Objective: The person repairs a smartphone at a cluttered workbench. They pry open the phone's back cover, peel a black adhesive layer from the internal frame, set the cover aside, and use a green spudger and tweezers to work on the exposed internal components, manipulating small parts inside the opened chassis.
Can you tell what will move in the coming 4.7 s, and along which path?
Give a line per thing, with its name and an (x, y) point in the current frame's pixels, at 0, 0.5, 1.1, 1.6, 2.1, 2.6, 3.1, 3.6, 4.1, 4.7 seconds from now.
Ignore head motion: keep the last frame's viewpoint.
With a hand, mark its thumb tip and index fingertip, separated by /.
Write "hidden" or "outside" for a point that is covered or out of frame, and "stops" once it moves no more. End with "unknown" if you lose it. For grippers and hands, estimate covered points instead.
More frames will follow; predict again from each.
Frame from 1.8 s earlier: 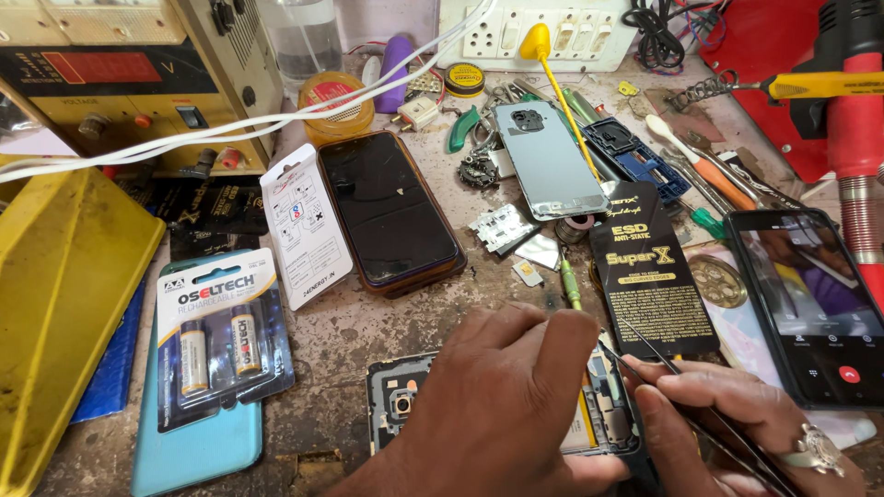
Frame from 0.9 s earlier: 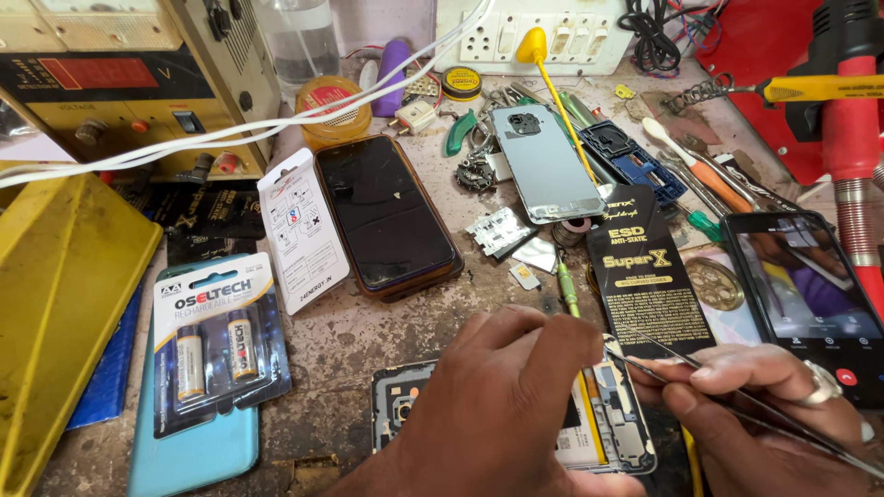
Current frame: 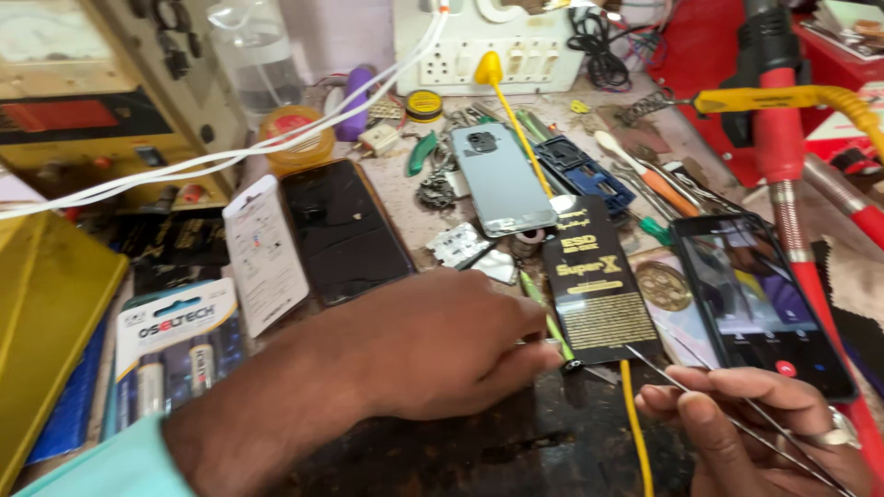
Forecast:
opened smartphone chassis: (452, 343) (442, 315) (523, 332) (462, 407) (441, 407) (430, 398) (431, 366) (437, 386) (444, 391) (443, 393)
metal tweezers: (746, 417) (751, 403) (570, 381) (681, 398) (605, 444) (584, 418) (803, 403) (695, 359) hidden hidden
green precision screwdriver: (547, 318) (547, 318) (547, 318) (547, 318) (547, 318) (547, 318) (547, 318) (547, 318) (535, 303) (546, 291)
left hand: (553, 363)/(515, 351) (516, 245)/(492, 253) (479, 338)/(494, 295) (521, 453)/(525, 448) (413, 440)/(354, 378) (396, 396)/(425, 336) (458, 460)/(422, 308) (460, 478)/(454, 316) (477, 492)/(469, 312) (500, 484)/(486, 318)
right hand: (704, 391)/(716, 383) (706, 385)/(718, 367) (534, 364)/(532, 321) (599, 343)/(606, 322) outside/(544, 471) (567, 414)/(553, 388) (748, 382)/(749, 359) (684, 364)/(715, 352) (566, 371)/(593, 346) (633, 293)/(650, 260)

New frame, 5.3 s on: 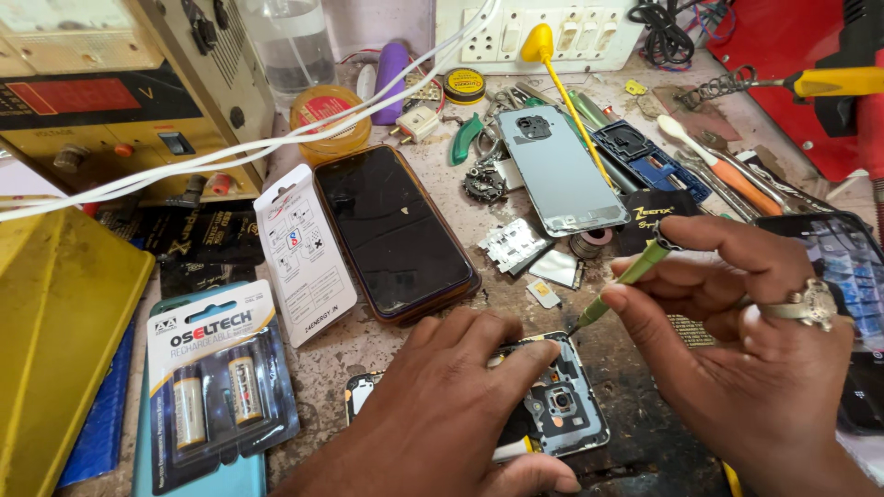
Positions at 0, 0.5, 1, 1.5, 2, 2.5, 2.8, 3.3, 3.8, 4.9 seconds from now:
green precision screwdriver: (622, 283) (612, 284) (600, 283) (600, 288) (594, 288) (589, 285) (595, 285) (597, 287) (624, 272) (579, 286)
left hand: (576, 488)/(546, 341) (563, 489)/(526, 329) (549, 403)/(518, 326) (557, 485)/(535, 314) (507, 374)/(538, 335) (503, 375)/(547, 334) (502, 375)/(556, 336) (510, 371)/(555, 328) (507, 366)/(547, 301) (507, 363)/(522, 259)
right hand: (622, 294)/(679, 224) (589, 310)/(658, 238) (586, 310)/(620, 234) (591, 309)/(624, 232) (586, 319)/(613, 242) (579, 317)/(609, 237) (592, 318)/(619, 238) (598, 310)/(631, 222) (612, 295)/(679, 205) (576, 305)/(608, 234)

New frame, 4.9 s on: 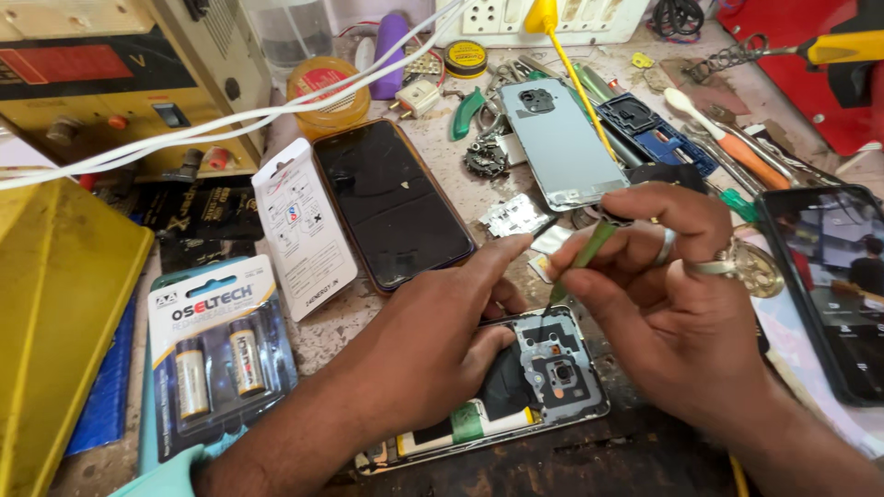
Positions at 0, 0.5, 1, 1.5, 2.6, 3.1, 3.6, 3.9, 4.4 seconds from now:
green precision screwdriver: (581, 258) (586, 255) (591, 257) (573, 262) (561, 264) (559, 264) (615, 315) (606, 322) (587, 315)
left hand: (508, 339)/(524, 237) (514, 347)/(529, 248) (515, 345)/(531, 248) (518, 344)/(533, 245) (516, 355)/(523, 233) (516, 353)/(524, 240) (525, 381)/(527, 240) stops
right hand: (579, 282)/(611, 209) (579, 279)/(618, 194) (583, 279)/(634, 193) (579, 290)/(616, 210) (565, 291)/(590, 209) (563, 304)/(591, 210) (610, 356)/(665, 260) (590, 369)/(654, 277) (583, 345)/(610, 265)

